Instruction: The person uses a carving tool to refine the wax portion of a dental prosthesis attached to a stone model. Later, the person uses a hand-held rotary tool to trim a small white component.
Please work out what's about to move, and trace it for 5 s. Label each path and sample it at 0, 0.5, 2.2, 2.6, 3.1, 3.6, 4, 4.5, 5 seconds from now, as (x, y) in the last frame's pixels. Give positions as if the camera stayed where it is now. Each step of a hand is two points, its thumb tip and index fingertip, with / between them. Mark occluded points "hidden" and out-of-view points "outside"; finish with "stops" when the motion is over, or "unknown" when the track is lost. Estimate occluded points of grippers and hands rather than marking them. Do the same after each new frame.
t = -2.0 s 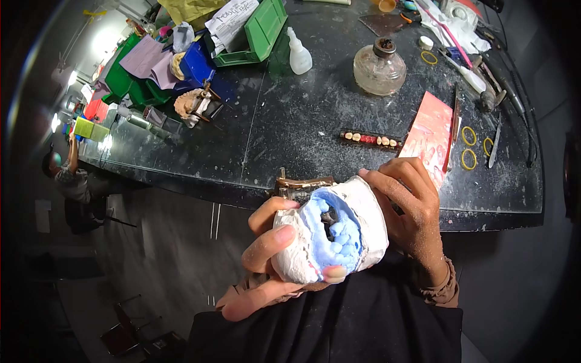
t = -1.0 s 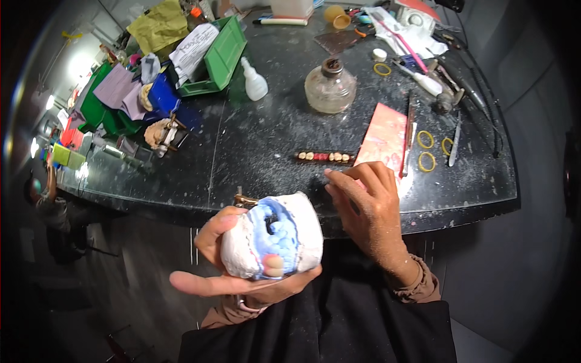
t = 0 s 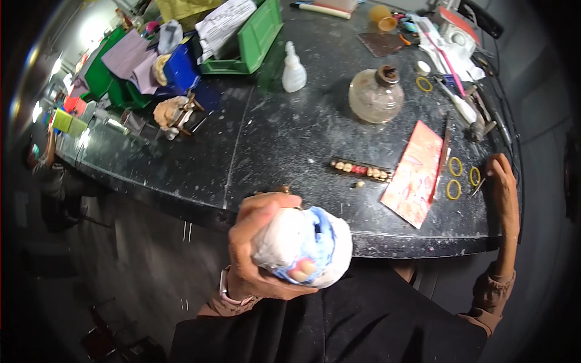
white and blue dental stone model on articulator: (304, 246) (299, 247) (292, 245) (294, 247) (296, 246) (295, 246) (293, 252) (296, 256) (293, 258)
flat metal carving knife: (482, 181) hidden (364, 305) (376, 294) (375, 298) (375, 289) (392, 259) (389, 278) (368, 278)
left hand: (329, 268)/(269, 206) (320, 269)/(271, 221) (310, 282)/(251, 231) (308, 278)/(257, 228) (315, 272)/(263, 229) (314, 266)/(263, 221) (310, 269)/(272, 222) (318, 276)/(302, 224) (314, 282)/(307, 223)
right hand: (495, 172)/(494, 170) (472, 272)/(475, 250) (328, 305)/(329, 299) (348, 302)/(332, 292) (337, 302)/(346, 301) (334, 294)/(345, 288) (371, 267)/(393, 256) (386, 281)/(395, 267) (361, 297)/(380, 276)

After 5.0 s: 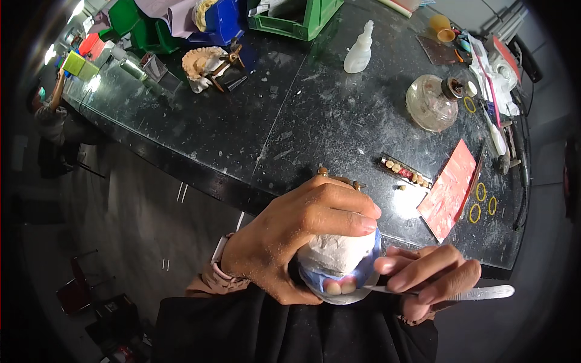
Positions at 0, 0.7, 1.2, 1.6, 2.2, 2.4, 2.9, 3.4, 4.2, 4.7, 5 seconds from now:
white and blue dental stone model on articulator: (339, 259) (337, 261) (338, 260) (338, 260) (341, 257) (342, 255) (344, 248) (345, 242) stops
flat metal carving knife: (436, 292) (437, 304) (438, 305) (436, 306) (415, 313) (406, 315) (399, 318) (409, 296) (401, 305) (452, 254) (443, 247)
left hand: (345, 284)/(373, 225) (352, 296)/(373, 229) (350, 299)/(366, 231) (344, 293)/(370, 225) (344, 289)/(364, 226) (361, 278)/(359, 223) (362, 289)/(341, 215) (363, 263)/(332, 208) (359, 256)/(330, 209) (356, 271)/(329, 211) (340, 283)/(340, 192)
right hand: (404, 307)/(429, 289) (386, 317)/(402, 295) (389, 317)/(407, 291) (384, 320)/(406, 294) (372, 314)/(404, 305) (366, 315)/(407, 311) (362, 302)/(398, 307) (371, 296)/(397, 284) (351, 290)/(388, 285) (450, 259)/(445, 240) (451, 249)/(433, 237)

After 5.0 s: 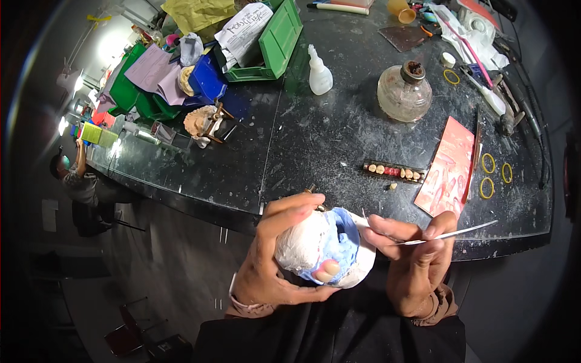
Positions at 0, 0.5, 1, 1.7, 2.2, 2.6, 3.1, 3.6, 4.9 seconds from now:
white and blue dental stone model on articulator: (326, 248) (334, 243) (342, 255) (344, 255) (346, 254) (345, 255) (332, 255) (336, 254) (326, 256)
flat metal carving knife: (436, 237) (446, 259) (423, 309) (427, 309) (432, 302) (432, 307) (417, 316) (399, 309) (458, 271)
left hand: (345, 287)/(310, 207) (362, 262)/(317, 223) (362, 266)/(317, 248) (367, 265)/(318, 250) (367, 265)/(319, 252) (362, 263)/(313, 249) (355, 287)/(325, 220) (353, 272)/(336, 225) (334, 285)/(322, 215)
right hand: (443, 237)/(426, 228) (411, 261)/(440, 249) (388, 300)/(431, 297) (377, 310)/(420, 303) (383, 291)/(427, 288) (374, 307)/(423, 297) (371, 314)/(395, 306) (371, 308)/(388, 307) (441, 275)/(463, 261)

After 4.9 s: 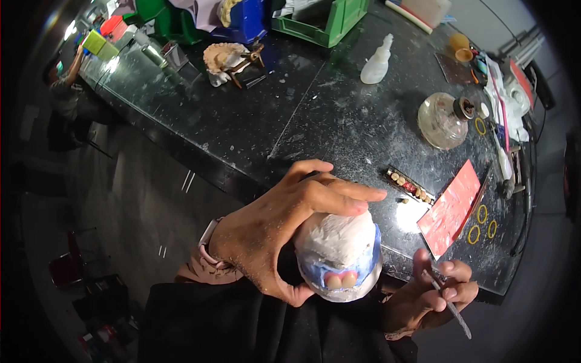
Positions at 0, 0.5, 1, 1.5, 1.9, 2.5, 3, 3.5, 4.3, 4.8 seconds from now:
flat metal carving knife: (447, 299) (452, 288) (406, 322) (422, 287) (417, 286) (417, 302) (419, 299) (411, 323) (425, 276) (431, 262)
left hand: (331, 285)/(357, 210) (314, 275)/(366, 207) (313, 279)/(364, 206) (306, 278)/(368, 207) (308, 283)/(370, 211) (310, 288)/(373, 210) (310, 286)/(373, 209) (313, 285)/(372, 206) (314, 285)/(366, 206) (315, 277)/(361, 204)
right hand: (436, 299)/(450, 292) (458, 285)/(452, 271) (385, 325)/(406, 311) (412, 305)/(418, 287) (396, 303)/(414, 287) (374, 303)/(400, 294) (376, 307)/(402, 293) (355, 324)/(387, 301) (422, 280)/(420, 274) (432, 260)/(423, 263)

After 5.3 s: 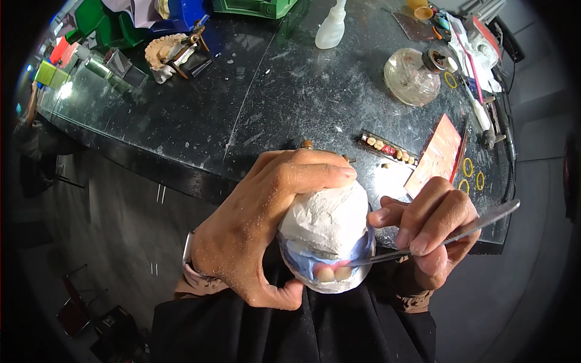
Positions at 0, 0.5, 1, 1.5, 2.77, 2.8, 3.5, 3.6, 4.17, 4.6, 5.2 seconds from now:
white and blue dental stone model on articulator: (326, 237) (326, 238) (328, 235) (344, 224) (345, 224) (345, 224) (347, 225) (344, 223) (345, 223) (346, 224) (343, 208)
flat metal carving knife: (438, 241) (434, 264) (448, 248) (423, 308) (420, 310) (422, 309) (424, 311) (418, 312) (423, 306) (419, 313) (450, 233)
left hand: (313, 275)/(337, 178) (314, 283)/(342, 177) (301, 273)/(337, 171) (343, 265)/(322, 168) (344, 264)/(325, 170) (344, 264)/(325, 170) (338, 260)/(324, 171) (340, 261)/(321, 171) (335, 256)/(323, 170) (335, 259)/(317, 169) (360, 253)/(308, 166)
right hand: (426, 260)/(420, 246) (399, 295)/(409, 269) (460, 256)/(456, 240) (382, 308)/(414, 298) (364, 302)/(403, 291) (360, 303)/(403, 289) (379, 291)/(407, 291) (364, 292)/(394, 289) (357, 300)/(391, 289) (357, 300)/(393, 290) (446, 234)/(436, 218)

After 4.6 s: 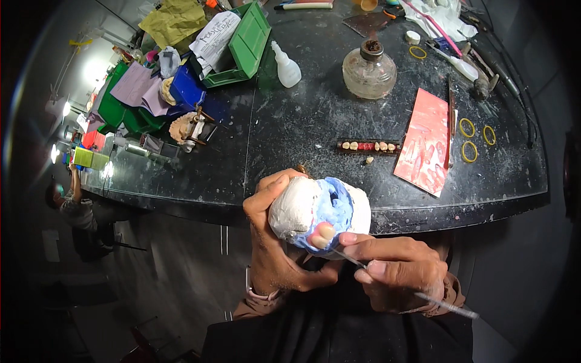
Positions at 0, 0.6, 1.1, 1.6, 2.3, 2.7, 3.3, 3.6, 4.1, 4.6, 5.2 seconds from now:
white and blue dental stone model on articulator: (320, 216) (324, 206) (322, 206) (326, 207) (322, 205) (320, 207) (319, 215) (311, 212) (304, 221) (295, 254) (321, 257)
flat metal carving knife: (407, 288) (443, 202) (484, 189) (481, 180) (471, 171) (472, 174) (482, 173) (526, 145) (473, 129) stops
left hand: (342, 253)/(284, 181) (362, 243)/(281, 182) (346, 245)/(306, 158) (351, 238)/(311, 175) (362, 228)/(301, 178) (359, 236)/(295, 183) (354, 240)/(291, 182) (347, 241)/(296, 176) (344, 255)/(268, 186) (304, 287)/(273, 204) (312, 310)/(312, 212)
right hand: (345, 280)/(365, 265) (430, 203)/(423, 191) (501, 188)/(481, 182) (484, 177)/(469, 175) (456, 166)/(451, 163) (452, 168)/(449, 164) (485, 173)/(466, 171) (516, 146)/(509, 156) (480, 157)/(487, 139) (321, 278)/(321, 232) (323, 322)/(307, 201)

